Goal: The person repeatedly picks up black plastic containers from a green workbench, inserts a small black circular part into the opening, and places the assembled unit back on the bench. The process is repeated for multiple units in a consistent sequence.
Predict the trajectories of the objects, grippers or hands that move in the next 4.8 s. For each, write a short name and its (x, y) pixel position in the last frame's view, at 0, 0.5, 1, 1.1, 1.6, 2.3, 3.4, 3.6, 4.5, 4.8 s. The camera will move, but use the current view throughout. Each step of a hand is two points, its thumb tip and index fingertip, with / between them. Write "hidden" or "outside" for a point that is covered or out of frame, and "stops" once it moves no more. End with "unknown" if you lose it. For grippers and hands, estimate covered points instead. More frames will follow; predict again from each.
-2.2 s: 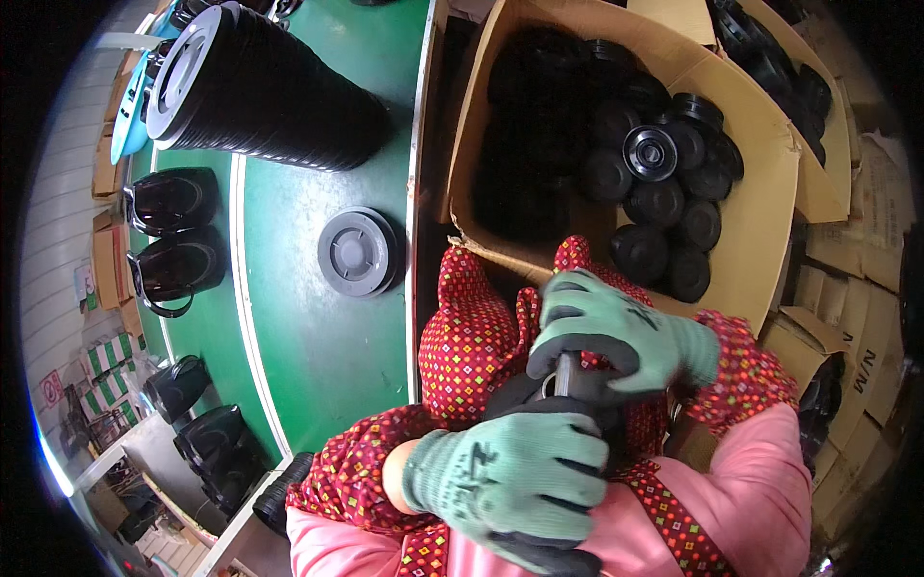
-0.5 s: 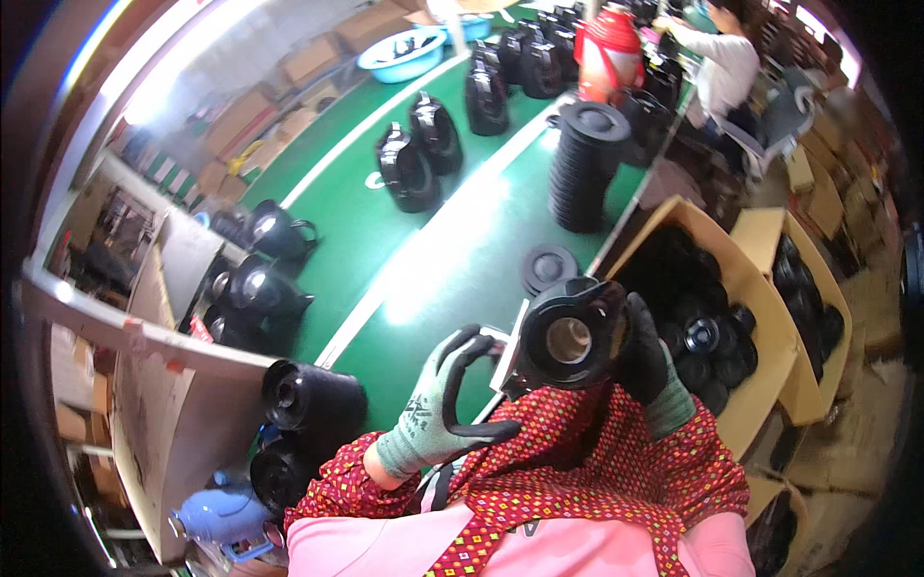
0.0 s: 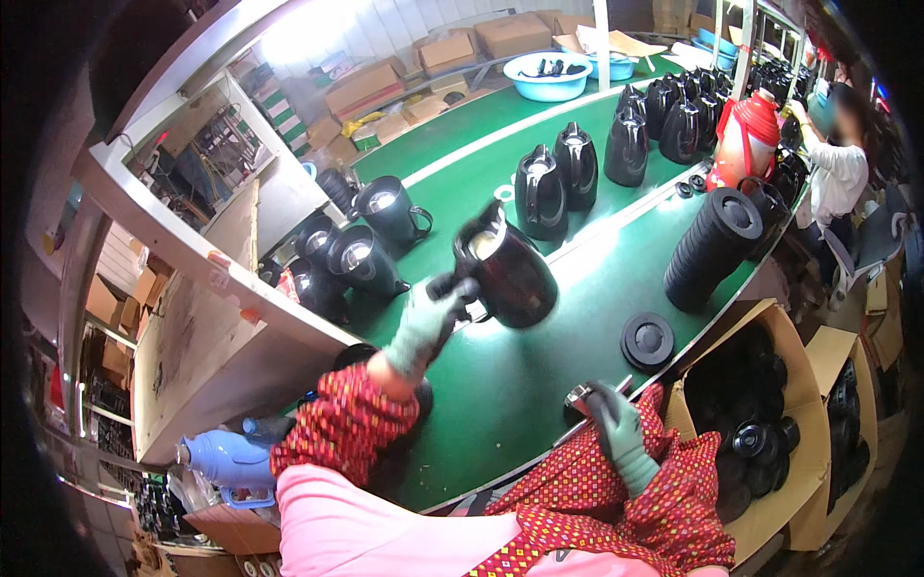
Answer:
metal T-handle wrench: (592, 405) (591, 402) (591, 402) (590, 402) (603, 409) (625, 419) stops
black plastic thermos jug: (507, 271) (484, 197) stops
black plastic thermos jug: (390, 212) (390, 212) (393, 219) (406, 221) (564, 357) (594, 447) (519, 409) (553, 405) (642, 496) (660, 495)
round black base cap: (647, 342) (647, 342) (647, 342) (647, 342) (647, 342) (647, 342) (633, 345) (671, 343) (722, 523) (737, 519)
left hand: (472, 285)/(474, 285) (474, 195)/(442, 198) (390, 220)/(388, 214) (405, 225)/(405, 215) (534, 409)/(552, 390) (583, 448)/(610, 418) (531, 438)/(542, 409) (562, 427)/(570, 393) (596, 474)/(615, 440) (603, 458)/(596, 406)
right hand: (591, 403)/(591, 384) (579, 421)/(581, 400) (570, 420)/(572, 402) (570, 419)/(573, 399) (587, 350)/(573, 342) (651, 430)/(623, 388) (609, 355)/(630, 315) (666, 331)/(688, 305) (683, 551)/(737, 471) (742, 511)/(746, 446)

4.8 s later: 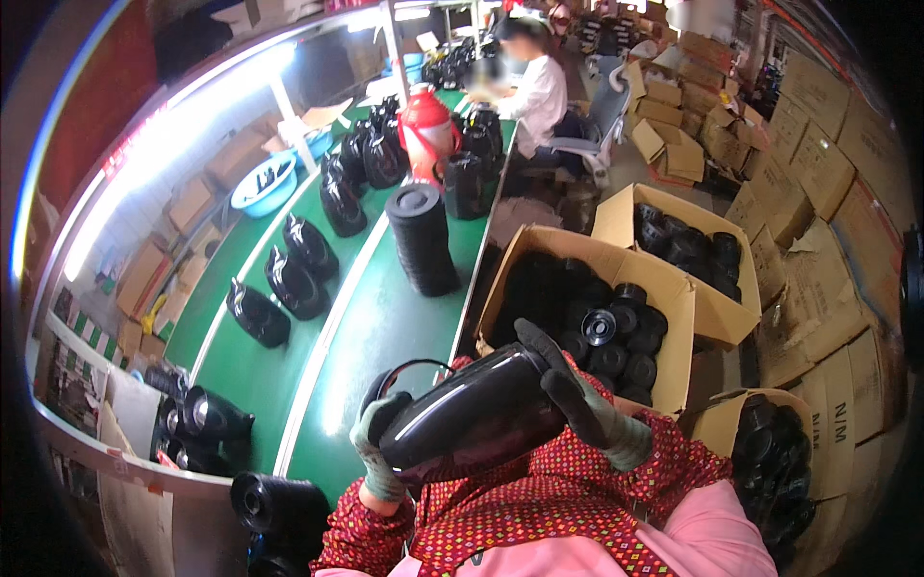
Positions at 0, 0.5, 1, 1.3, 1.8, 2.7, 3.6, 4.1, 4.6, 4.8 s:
black plastic thermos jug: (474, 415) (472, 439) (471, 442) (478, 416) (484, 433) (481, 438) (486, 454) (494, 454) (494, 442) (488, 440)
round black base cap: (552, 381) (522, 425) (547, 434) (563, 390) (545, 403) (551, 415) (565, 434) (566, 437) (573, 423) (557, 434)
left hand: (435, 428)/(400, 399) (473, 433)/(484, 393) (417, 443)/(409, 412) (428, 418)/(407, 385) (437, 436)/(423, 414) (442, 437)/(435, 415) (438, 442)/(428, 409) (429, 442)/(421, 395) (441, 430)/(433, 402) (452, 447)/(459, 428)
right hand: (547, 373)/(520, 334) (514, 477)/(501, 409) (541, 481)/(547, 378) (567, 381)/(540, 344) (530, 395)/(521, 358) (541, 407)/(522, 359) (552, 379)/(505, 402) (545, 380)/(516, 386) (566, 399)/(531, 379) (565, 485)/(554, 379)

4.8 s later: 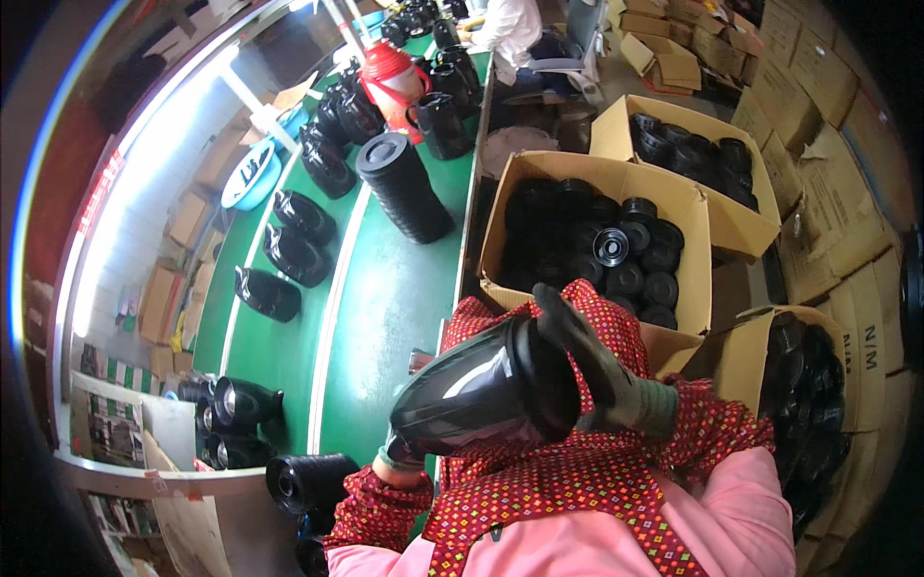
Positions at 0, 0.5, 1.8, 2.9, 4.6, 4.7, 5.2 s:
metal T-handle wrench: (427, 355) (427, 355) (442, 366) (528, 308) (539, 321) (552, 313) (523, 329)
black plastic thermos jug: (484, 389) (509, 369) (555, 370) (541, 334) stops
round black base cap: (549, 378) (613, 344) (564, 319) (572, 421) stops
left hand: (457, 399)/(463, 378) (459, 378)/(476, 359) (451, 404)/(416, 363) (598, 330)/(611, 294) (522, 310)/(524, 273) (534, 328)/(537, 299) (592, 322)/(603, 288)
right hand: (566, 434)/(541, 315) (599, 362)/(581, 308) (532, 332)/(515, 328) (518, 294)/(507, 308) (561, 309)/(554, 289) (561, 282)/(549, 280) (498, 307)/(493, 322)

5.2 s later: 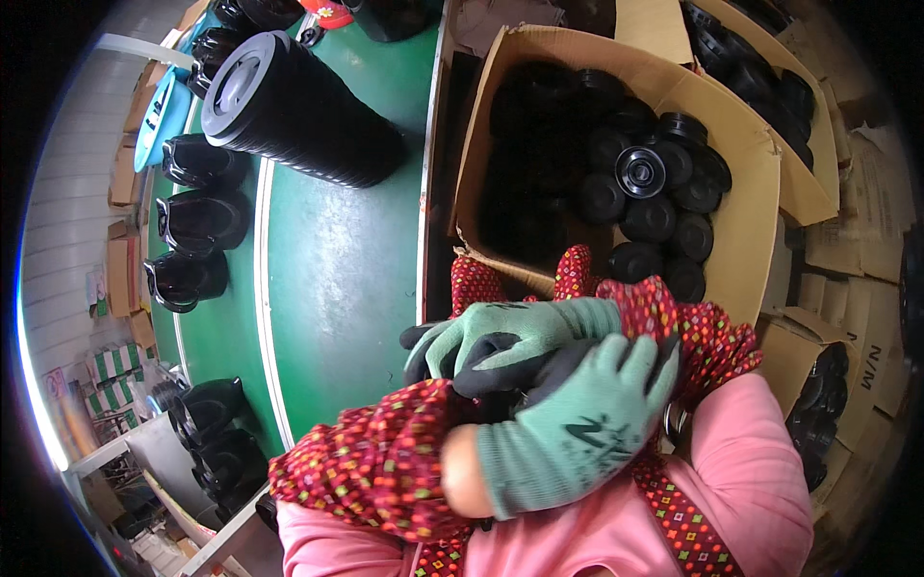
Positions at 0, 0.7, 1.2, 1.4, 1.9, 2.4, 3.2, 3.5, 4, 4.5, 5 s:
metal T-handle wrench: (523, 389) (551, 385) (422, 320) (370, 309) (361, 365) stops
black plastic thermos jug: (554, 452) (554, 452) (554, 452) (531, 453) (497, 347) (228, 359) (195, 332) stops
black plastic thermos jug: (209, 407) (209, 407) (209, 407) (209, 407) (209, 407) (209, 407) (209, 407) (209, 407) (209, 407) (206, 392) (219, 430)
round black base cap: (572, 419) (572, 419) (572, 419) (553, 332) (592, 184) hidden hidden hidden hidden hidden hidden
stack of black base caps: (309, 115) (309, 115) (309, 115) (309, 115) (309, 115) (309, 115) (392, 84) (336, 116) (354, 204) (302, 254) (302, 254)
round black base cap: (240, 87) (240, 87) (240, 87) (240, 87) (240, 87) (240, 87) (369, 35) (303, 75) (311, 176) (225, 246) (225, 246)
left hand: (633, 420)/(663, 356) (524, 528)/(511, 497) (384, 398)/(369, 344) (340, 377)/(338, 348) (414, 441)/(352, 397) (230, 388)/(238, 373) (261, 221)/(276, 200) (296, 167)/(344, 145) (325, 230)/(345, 210) (221, 377)/(195, 383) (251, 443)/(230, 429)
right hand: (483, 360)/(476, 369) (549, 362)/(541, 339) (490, 322)/(470, 273) (542, 435)/(496, 356) (565, 290)/(538, 245) (371, 273)/(371, 271) (423, 77)/(411, 74) (408, 107)/(397, 109) (420, 168)/(405, 160) (472, 167)/(439, 175) (357, 399)/(342, 344)

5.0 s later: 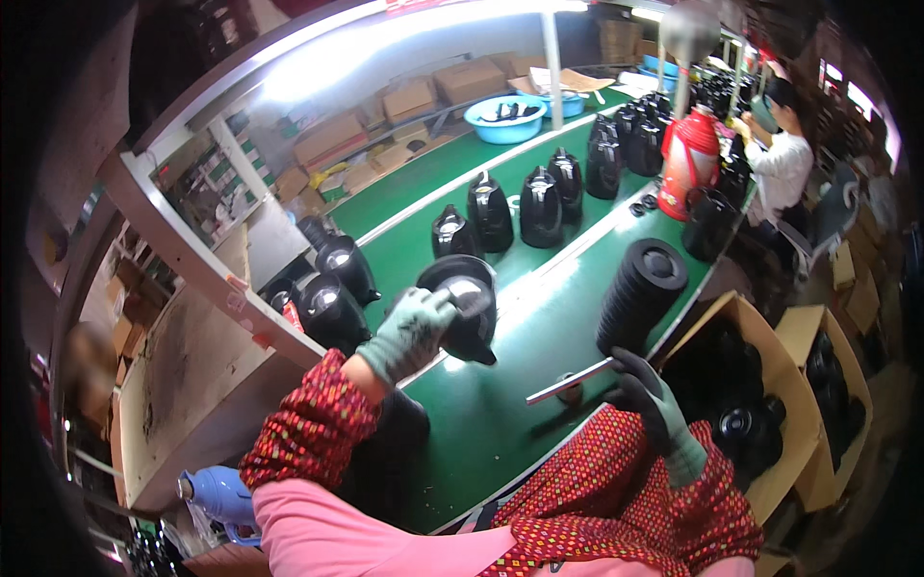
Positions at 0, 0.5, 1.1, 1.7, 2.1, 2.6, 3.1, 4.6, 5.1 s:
black plastic thermos jug: (459, 306) (639, 442) (577, 419) (578, 411) (623, 463) (661, 479) (661, 501) (628, 526) (665, 483)
round black base cap: (657, 265) (657, 265) (657, 265) (667, 301) (687, 467) (726, 488) (722, 514) (685, 543) (722, 501)
left hand: (444, 340)/(451, 316) (559, 416)/(587, 361) (568, 426)/(582, 396) (587, 452)/(598, 406) (639, 469)/(655, 430) (629, 459)/(638, 414) (611, 448)/(622, 402) (629, 505)/(650, 477) (597, 420)/(618, 427)
right hand: (625, 377)/(617, 354) (686, 445)/(664, 433) (662, 383)/(658, 352) (644, 329)/(662, 263) (656, 513)/(694, 420) (708, 507)/(727, 447) (746, 493)/(711, 456) outside/(658, 561) (733, 479)/(729, 446)

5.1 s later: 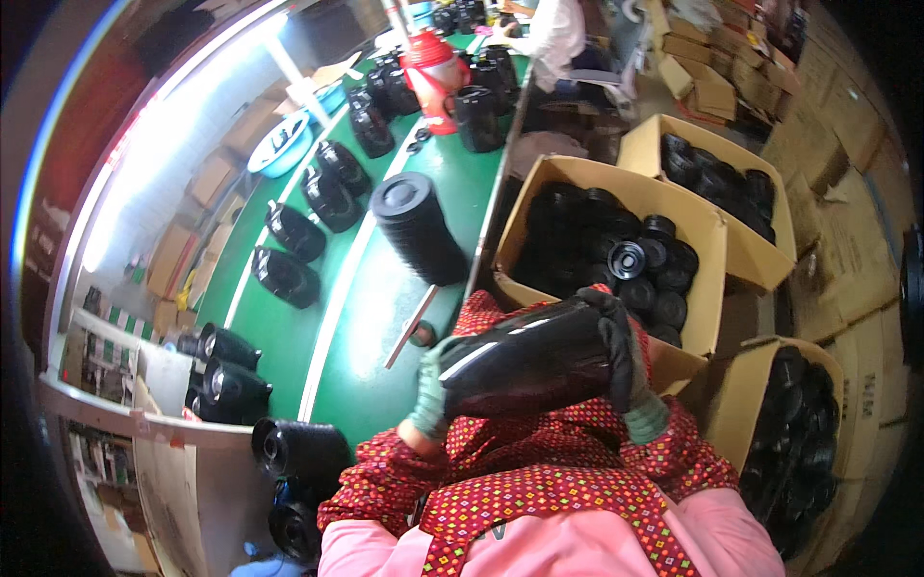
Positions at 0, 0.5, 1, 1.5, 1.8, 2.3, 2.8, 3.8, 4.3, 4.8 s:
metal T-handle wrench: (414, 327) (417, 321) (479, 278) (519, 267) (547, 260) (543, 268) (540, 275) (547, 269) (551, 271) (519, 245)
black plastic thermos jug: (531, 358) (555, 378) (563, 354) stops
round black base cap: (612, 340) (554, 316) (532, 327) stops
left hand: (443, 340)/(475, 334) (417, 359)/(394, 316) (449, 320)/(454, 289) (581, 325)/(598, 296) (609, 331)/(623, 296) (587, 307)/(567, 251) (525, 283)/(536, 271) (622, 323)/(627, 297) (568, 321)/(549, 317) (494, 287)/(497, 256)
right hand: (605, 313)/(583, 286) (529, 322)/(516, 320) (527, 293)/(507, 254) (544, 294)/(528, 293) (543, 293)/(530, 292) (558, 325)/(547, 297) (562, 319)/(552, 278) (532, 290)/(520, 301) (555, 306)/(551, 303) (546, 257)/(543, 240)

